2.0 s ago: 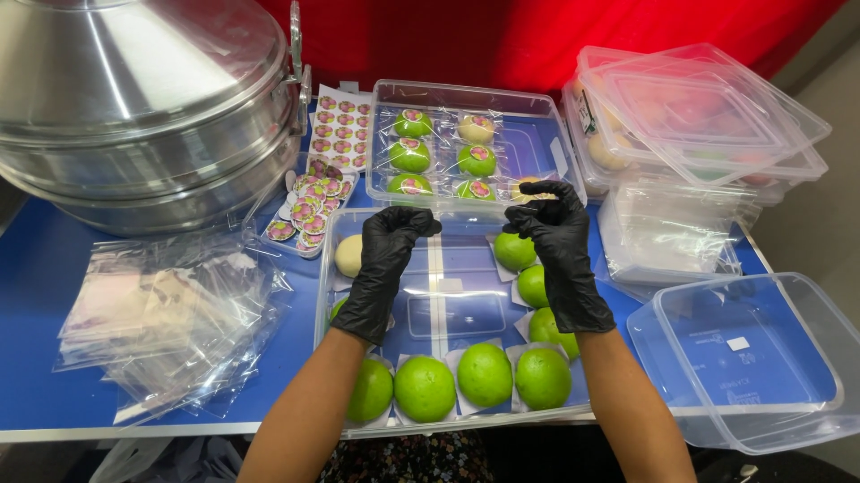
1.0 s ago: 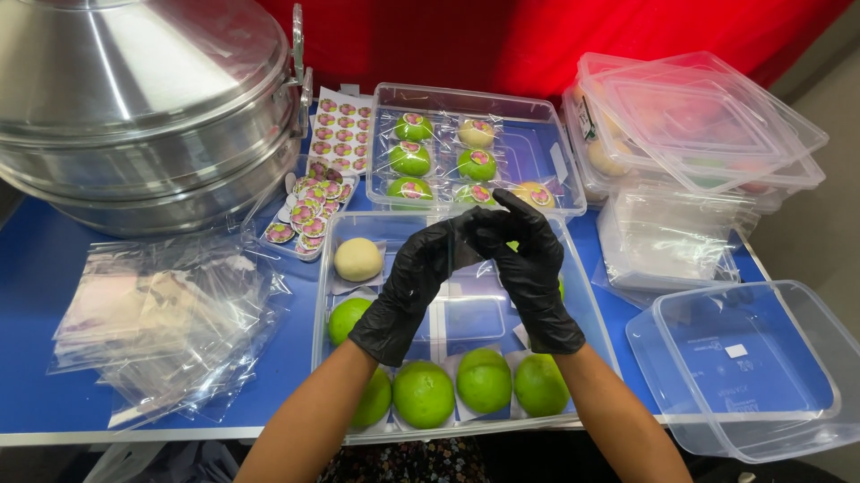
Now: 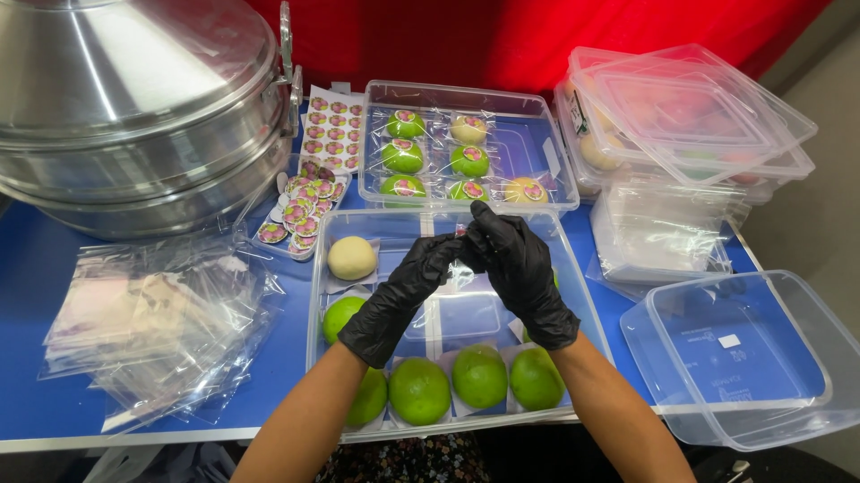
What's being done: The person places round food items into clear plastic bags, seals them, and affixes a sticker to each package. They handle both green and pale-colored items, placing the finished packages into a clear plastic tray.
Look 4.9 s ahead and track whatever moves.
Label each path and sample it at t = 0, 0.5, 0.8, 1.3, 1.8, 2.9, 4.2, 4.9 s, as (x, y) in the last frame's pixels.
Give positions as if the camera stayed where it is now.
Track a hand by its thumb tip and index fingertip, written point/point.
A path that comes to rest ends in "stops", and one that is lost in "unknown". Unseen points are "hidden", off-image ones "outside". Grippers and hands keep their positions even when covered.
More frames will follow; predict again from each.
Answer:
clear plastic bag: (460, 268) (456, 269) (454, 269) (456, 273) (461, 272) (457, 273) (454, 275) (447, 288)
left hand: (458, 249)/(469, 242) (468, 235)/(470, 225) (461, 230)/(459, 226) (463, 257)/(463, 237) (480, 247)/(479, 251) (467, 243)/(453, 234) (445, 272)/(436, 248) (444, 267)/(439, 247)
right hand: (474, 236)/(477, 204) (462, 228)/(491, 187) (454, 234)/(480, 194) (459, 236)/(480, 196) (469, 228)/(495, 201) (474, 239)/(480, 223) (481, 231)/(493, 212) (503, 216)/(513, 182)

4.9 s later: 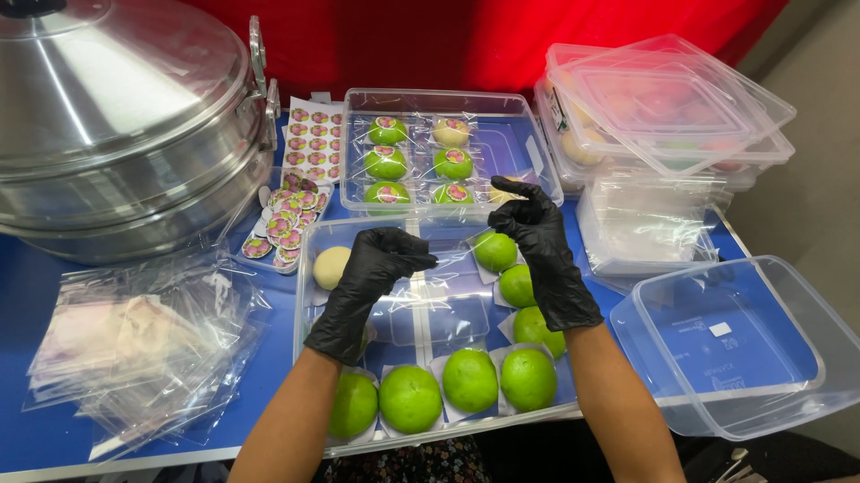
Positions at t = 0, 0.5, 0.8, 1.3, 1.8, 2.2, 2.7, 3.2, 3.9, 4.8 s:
clear plastic bag: (437, 288) (427, 265) (432, 267) (434, 279) (430, 267) (431, 251) (423, 243) (406, 232) (379, 224) (381, 227)
left hand: (433, 268)/(427, 248) (426, 250)/(407, 236) (430, 251)/(413, 240) (437, 259)/(425, 250) (395, 225)/(398, 217) (395, 215)/(377, 197) (352, 210)/(390, 200) (388, 205)/(387, 195) (309, 206)/(350, 195) (313, 204)/(358, 196)
right hand: (488, 213)/(496, 180) (516, 190)/(546, 159) (484, 215)/(494, 208) (437, 257)/(434, 232) (475, 226)/(472, 228) (464, 220)/(465, 197) (426, 290)/(416, 257) (440, 249)/(430, 228) (481, 224)/(496, 196) (497, 273)/(504, 256)

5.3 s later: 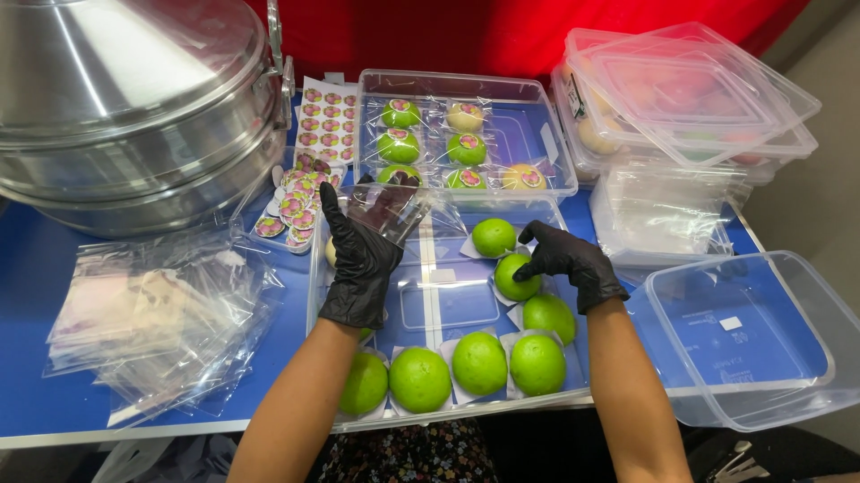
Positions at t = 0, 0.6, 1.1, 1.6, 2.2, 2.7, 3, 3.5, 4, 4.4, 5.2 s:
clear plastic bag: (395, 211) (395, 213) (394, 206) (419, 220) (490, 215) (490, 232) (483, 234) (482, 231) (479, 226) (482, 223) (488, 236)
green bun on paper liner: (516, 276) (512, 267) (493, 251) (466, 249) (506, 240) (504, 249) (483, 251) (472, 244) (459, 232) (452, 227) (460, 251)
left hand: (336, 173)/(383, 179) (326, 187)/(377, 172) (315, 195)/(361, 180) (362, 188)/(367, 166) (432, 252)/(425, 160) (459, 261)/(428, 160) (451, 256)/(413, 166) (452, 251)/(431, 184) (446, 238)/(415, 165) (445, 232)/(414, 172) (456, 259)/(430, 173)
right hand: (513, 281)/(522, 243) (504, 271)/(506, 225) (526, 229)/(535, 182) (495, 225)/(487, 226) (520, 240)/(525, 223) (519, 238)/(532, 211) (494, 242)/(507, 219) (484, 259)/(502, 223) (522, 220)/(534, 205) (538, 255)/(523, 217) (509, 249)/(505, 230)

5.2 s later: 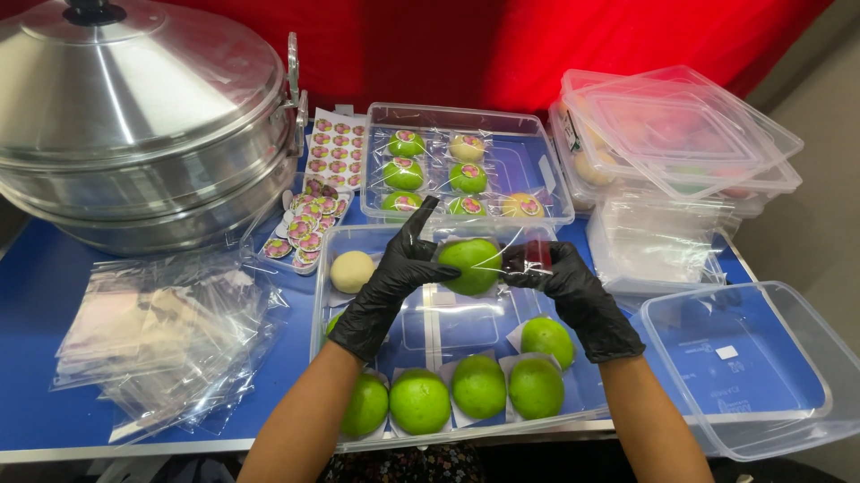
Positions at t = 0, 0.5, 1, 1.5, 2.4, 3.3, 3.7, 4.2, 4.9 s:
clear plastic bag: (490, 259) (489, 265) (495, 276) (487, 269) (480, 245) (457, 181) (482, 171) (501, 183) (499, 190)
green bun on paper liner: (469, 266) (472, 270) (471, 285) (464, 275) (445, 253) (446, 217) (472, 212) (493, 216) (494, 222)
left hand: (460, 280)/(437, 198) (460, 282)/(441, 197) (441, 245)/(459, 247) (432, 249)/(441, 258) (440, 265)/(438, 243) (412, 214)/(410, 198) (425, 210)/(435, 201) (358, 186)/(351, 176) (302, 205)/(297, 205)
right hand: (511, 272)/(507, 254) (521, 247)/(518, 251) (506, 286)/(515, 270) (486, 275)/(493, 252) (549, 246)/(527, 209) (434, 230)/(458, 198) (467, 223)/(486, 192) (490, 223)/(510, 195) (487, 231)/(506, 208)

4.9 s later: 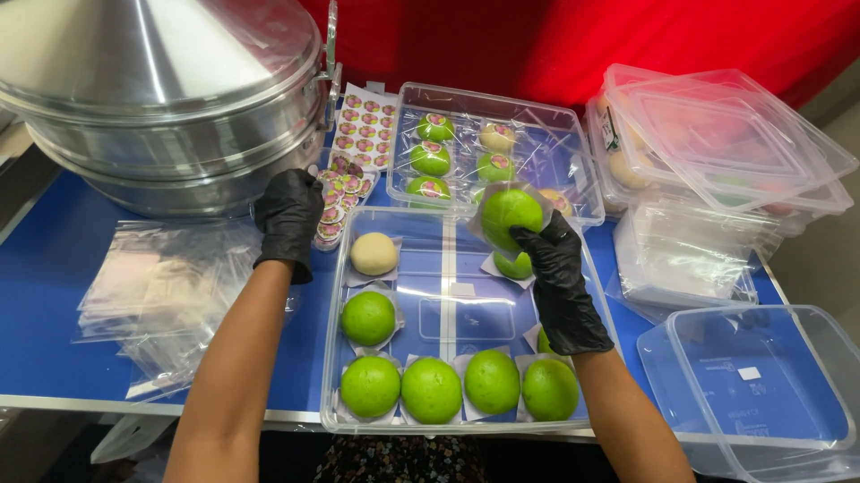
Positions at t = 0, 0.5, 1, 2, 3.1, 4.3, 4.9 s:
clear plastic bag: (521, 185) (526, 179) (526, 184) (516, 219) (546, 235) (537, 241) (536, 246)
green bun on paper liner: (512, 219) (516, 217) (515, 213) (507, 239) (507, 244) (500, 256) (501, 261)
round pink sticker: hidden (484, 226) (509, 239) (499, 244) (541, 244) (515, 255) (511, 257)
left hand: (316, 182)/(311, 182) (462, 262)/(483, 234) (507, 275)/(506, 238) (502, 266)/(503, 237) (500, 256)/(488, 181) (488, 245)/(466, 181) (477, 228)/(473, 190)
right hand: (504, 227)/(526, 205) (510, 225)/(537, 200) (509, 220)/(541, 197) (507, 249)/(519, 239) (546, 228)/(529, 233) (542, 236)/(535, 228) (541, 243)/(530, 221)

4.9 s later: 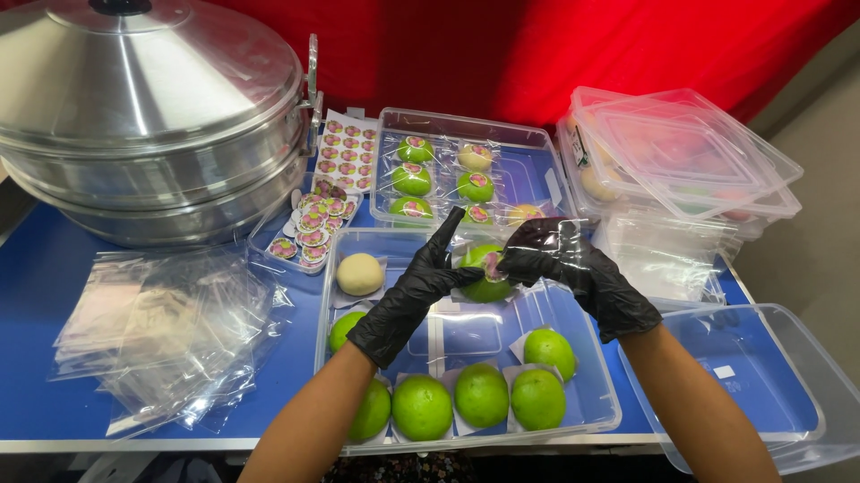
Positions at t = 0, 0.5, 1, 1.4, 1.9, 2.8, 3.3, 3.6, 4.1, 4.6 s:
clear plastic bag: (517, 255) (518, 256) (517, 257) (515, 256) (463, 186) (479, 226) (480, 232) (482, 237) (473, 242) (468, 243)
green bun on paper liner: (485, 271) (484, 272) (484, 271) (480, 271) (448, 223) (476, 244) (477, 250) (482, 254) (472, 250) (464, 251)
round pink sticker: (494, 267) (493, 271) (488, 269) (483, 271) (443, 235) (474, 260) (477, 267) (486, 272) (471, 268) (464, 272)
left hand: (460, 240)/(455, 205) (443, 238)/(445, 207) (459, 248)/(455, 209) (484, 273)/(458, 206) (450, 230)/(404, 181) (432, 234)/(426, 227) (434, 225)/(429, 224) (438, 227)/(432, 223) (408, 234)/(412, 222) (429, 226)/(415, 213)
right hand: (522, 252)/(511, 232) (516, 239)/(506, 239) (507, 254)/(505, 243) (517, 251)/(503, 242) (603, 190)/(600, 189) (530, 219)/(533, 218) (529, 217)/(532, 220) (525, 215)/(534, 216) (522, 227)/(530, 216) (510, 232)/(519, 216)

